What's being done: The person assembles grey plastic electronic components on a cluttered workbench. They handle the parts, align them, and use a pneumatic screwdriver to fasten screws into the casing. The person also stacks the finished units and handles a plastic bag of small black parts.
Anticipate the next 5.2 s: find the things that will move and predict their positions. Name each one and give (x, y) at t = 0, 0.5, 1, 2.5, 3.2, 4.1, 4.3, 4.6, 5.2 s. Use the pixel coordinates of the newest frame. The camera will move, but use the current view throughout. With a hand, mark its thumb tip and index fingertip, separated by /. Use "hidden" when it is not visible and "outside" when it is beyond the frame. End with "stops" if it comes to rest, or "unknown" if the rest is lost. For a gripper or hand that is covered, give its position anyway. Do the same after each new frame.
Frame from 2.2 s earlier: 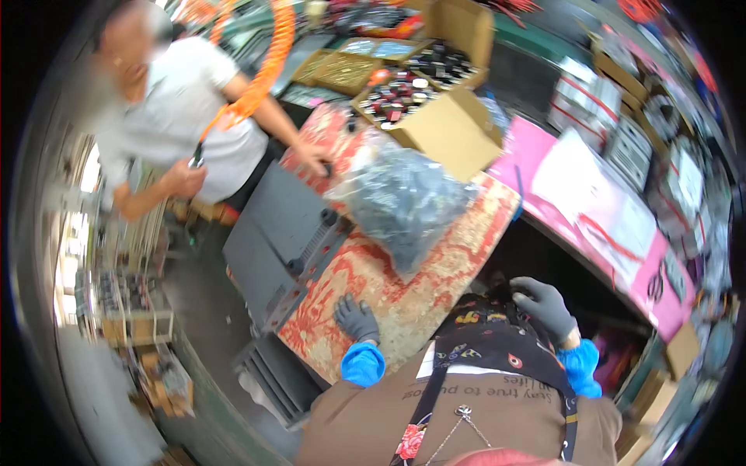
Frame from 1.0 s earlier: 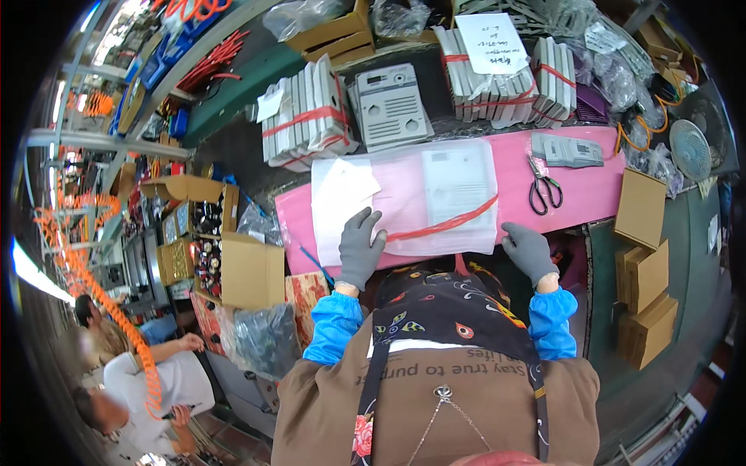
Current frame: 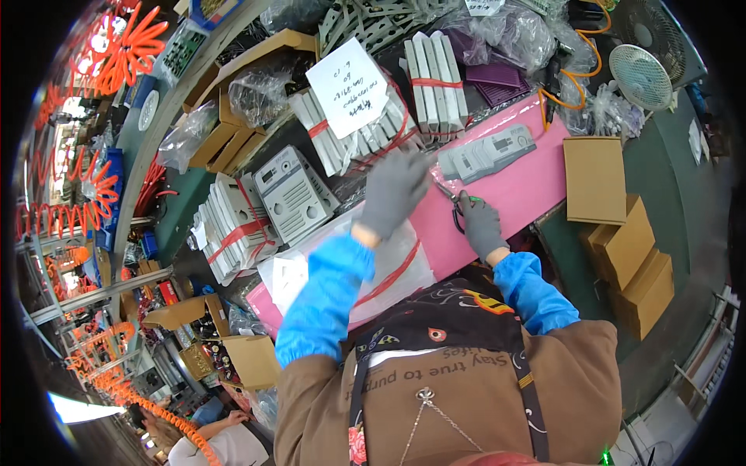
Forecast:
black-handled scissors: (456, 204) (453, 209) (478, 229) (382, 256) (358, 257) (445, 206) stops
stack of light grey vented panels: (435, 84) (430, 85) (481, 116) (364, 271) (359, 277) (351, 281) (351, 281) (351, 281) (330, 296)
red plastic strap: (436, 83) (441, 84) (486, 96) (364, 277) (370, 281) (366, 285) (375, 305) (381, 333) (361, 352)
left hand: (428, 180)/(433, 158) (427, 79)/(426, 82) (408, 81)/(424, 101) (342, 267)/(345, 265) (352, 268)/(360, 266) (361, 289)/(354, 287) (368, 311)/(366, 304) (352, 354)/(351, 346) (330, 297)/(321, 282)
right hand: (471, 213)/(465, 193) (466, 218)/(459, 197) (486, 244)/(474, 213) (377, 266)/(385, 258) (357, 264)/(367, 265) (381, 284)/(367, 277) (385, 297)/(385, 292) (418, 317)/(427, 309) (360, 275)/(362, 230)

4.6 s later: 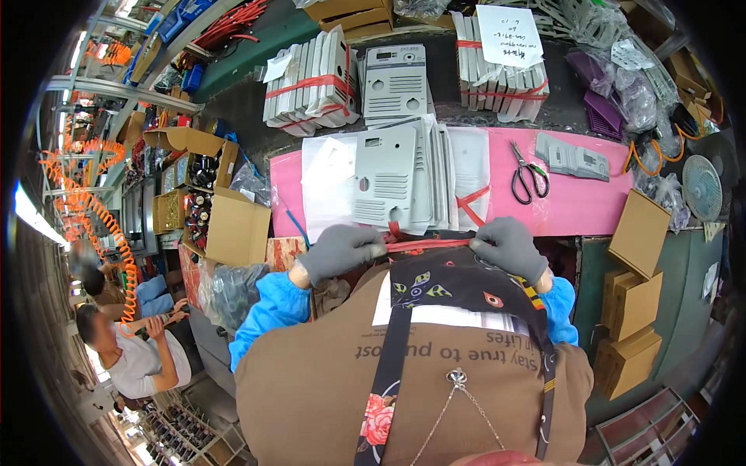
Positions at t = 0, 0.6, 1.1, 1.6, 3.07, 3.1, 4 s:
stack of light grey vented panels: (399, 177) (395, 180) (436, 180) stops
red plastic strap: (427, 245) (392, 255) stops
left hand: (381, 252)/(380, 245) (377, 192)/(371, 176) (432, 191)/(408, 170) (433, 183)/(405, 168) stops
right hand: (475, 247)/(483, 247) (435, 180)/(458, 144) (472, 183)/(463, 163) (466, 172)/(472, 154) stops

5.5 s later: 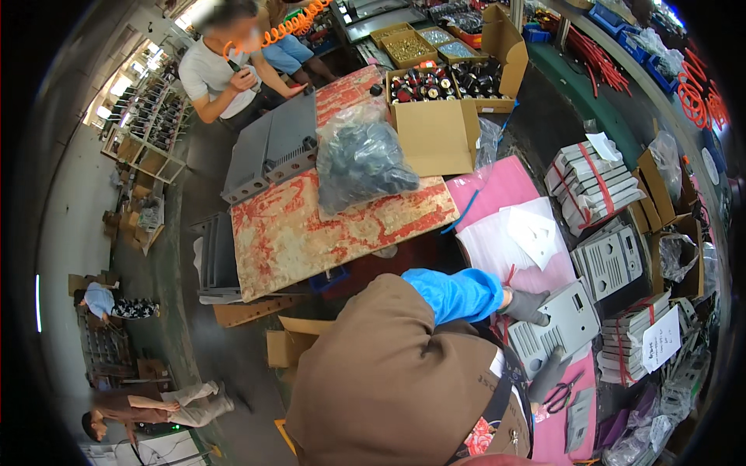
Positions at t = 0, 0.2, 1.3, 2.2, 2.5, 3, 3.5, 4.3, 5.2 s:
grey control panel label: hidden hidden (583, 408) (579, 395) (577, 389) (519, 290) (517, 249) (485, 262) (595, 335)
left hand: (546, 325)/(546, 291) (547, 323)/(546, 291) (537, 306)/(539, 290) (551, 311)/(546, 277) (557, 304)/(553, 267) (523, 268)/(525, 257) (511, 205)/(503, 189) (514, 241)/(509, 228) (563, 287)/(565, 289)
right hand: (561, 350)/(566, 350) (561, 349)/(567, 347) (560, 402)/(572, 400) (584, 436)/(597, 429) (603, 398)/(615, 383) (536, 273)/(547, 258) (545, 242)/(560, 227) (513, 253)/(526, 225) (604, 352)/(602, 347)

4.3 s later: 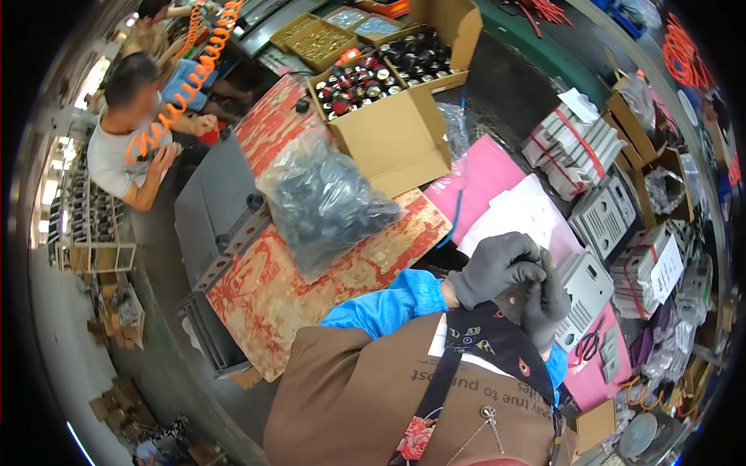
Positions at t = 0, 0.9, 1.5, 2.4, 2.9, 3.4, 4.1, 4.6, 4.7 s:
grey control panel label: (515, 298) (612, 297) (611, 347) (589, 320) (590, 278) stops
white label backing paper: hidden (593, 285) (526, 213) stops
left hand: (542, 276)/(532, 260) (583, 280)/(583, 278) (505, 201)/(495, 197) (576, 325)/(569, 322) (571, 267)/(563, 270) (568, 265)/(560, 268) stops
right hand: (538, 279)/(548, 251) (626, 315)/(621, 306) (628, 369)/(624, 358) (593, 337)/(582, 335) (599, 304)/(594, 311) stops

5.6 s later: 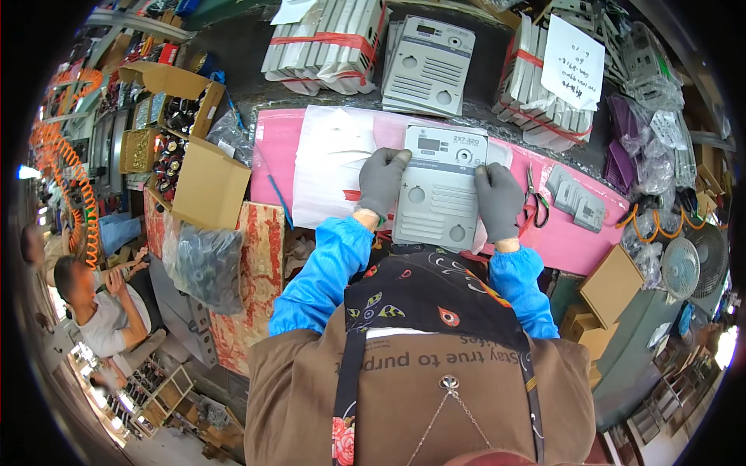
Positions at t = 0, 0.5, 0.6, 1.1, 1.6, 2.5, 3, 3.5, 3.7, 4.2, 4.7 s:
stack of light grey vented panels: (441, 189) (434, 183) (439, 179) (450, 184) (448, 197) (460, 184) (454, 171) (445, 162) stops
left hand: (408, 154)/(401, 160) (407, 146)/(394, 135) (414, 150)/(404, 148) (424, 163)/(411, 154) (421, 181)/(422, 156) (441, 191)/(442, 158) (436, 182)/(423, 152) (372, 204)/(353, 187) (335, 250)/(328, 241) (220, 298)/(214, 289) (155, 310)/(155, 315)
right hand: (482, 169)/(486, 177) (478, 155)/(500, 158) (485, 156)/(501, 159) (476, 172)/(481, 158) (474, 199)/(484, 159) (490, 213)/(486, 198) (480, 198)/(472, 180) (512, 178)/(497, 154) (458, 187)/(434, 179) (280, 271)/(263, 274) (179, 305)/(170, 310)

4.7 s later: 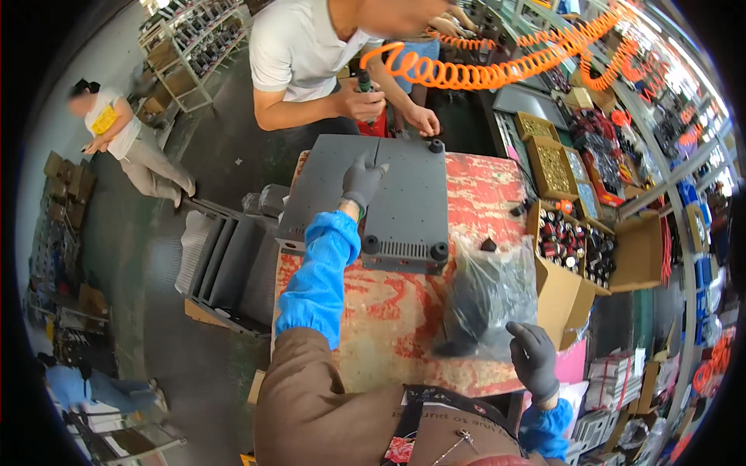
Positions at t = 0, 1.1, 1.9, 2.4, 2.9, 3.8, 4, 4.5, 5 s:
pneumatic screwdriver: (366, 97) (456, 131) (502, 113) (502, 122) (500, 124) (502, 118) (492, 99) (475, 84) (476, 84)
left hand: (386, 167)/(367, 154) (477, 196)/(482, 175) (442, 155)/(433, 137) (442, 154)/(431, 145) (442, 154)/(432, 145) (444, 155)/(429, 144) (434, 168)/(417, 148) (428, 218)/(420, 193) (435, 217)/(428, 192)
right hand: (517, 344)/(513, 327) (499, 164)/(503, 135) (504, 119)/(499, 111) (506, 129)/(506, 120) (501, 134)/(503, 123) (495, 130)/(500, 117) (477, 106)/(477, 98) (454, 94)/(458, 88) (465, 116)/(467, 112)

